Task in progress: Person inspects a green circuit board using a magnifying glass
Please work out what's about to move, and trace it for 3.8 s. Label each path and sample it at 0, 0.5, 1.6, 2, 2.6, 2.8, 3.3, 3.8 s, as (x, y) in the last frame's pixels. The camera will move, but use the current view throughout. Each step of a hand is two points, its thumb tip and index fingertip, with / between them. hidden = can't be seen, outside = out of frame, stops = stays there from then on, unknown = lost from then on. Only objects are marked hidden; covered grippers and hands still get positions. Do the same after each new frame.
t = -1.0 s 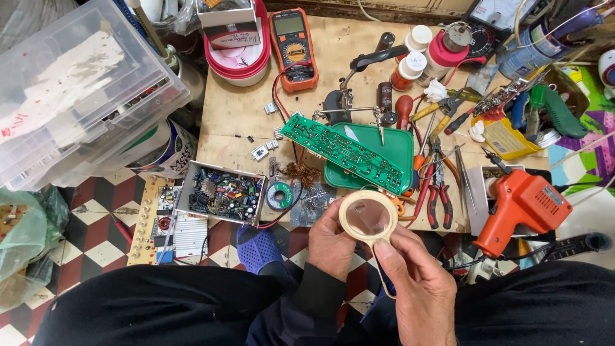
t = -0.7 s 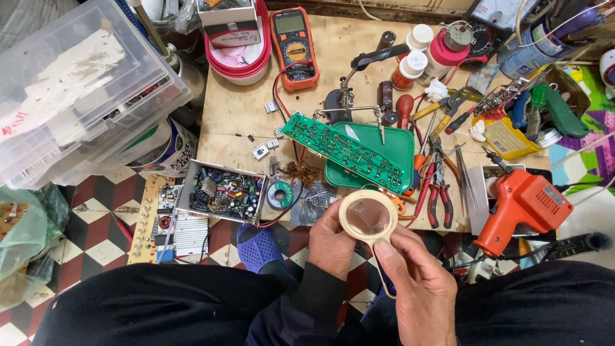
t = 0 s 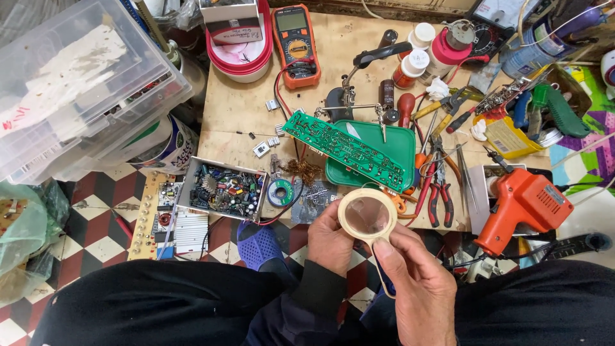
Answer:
cream-framed magnifying glass: (370, 230) (371, 230) (373, 230) (371, 231) (369, 230) (370, 230) (406, 220) (421, 213)
left hand: (362, 225)/(357, 200) (360, 225)/(357, 202) (365, 222)/(359, 201) (363, 222)/(356, 199) (364, 222)/(357, 193) (365, 221)/(359, 195) (351, 205)/(356, 203) (357, 210)/(357, 196)
right hand: (379, 252)/(374, 236) (381, 253)/(376, 238) (381, 253)/(378, 237) (379, 255)/(372, 241) (379, 255)/(375, 238) (380, 253)/(374, 238) (415, 244)/(413, 224) (431, 231)/(423, 214)

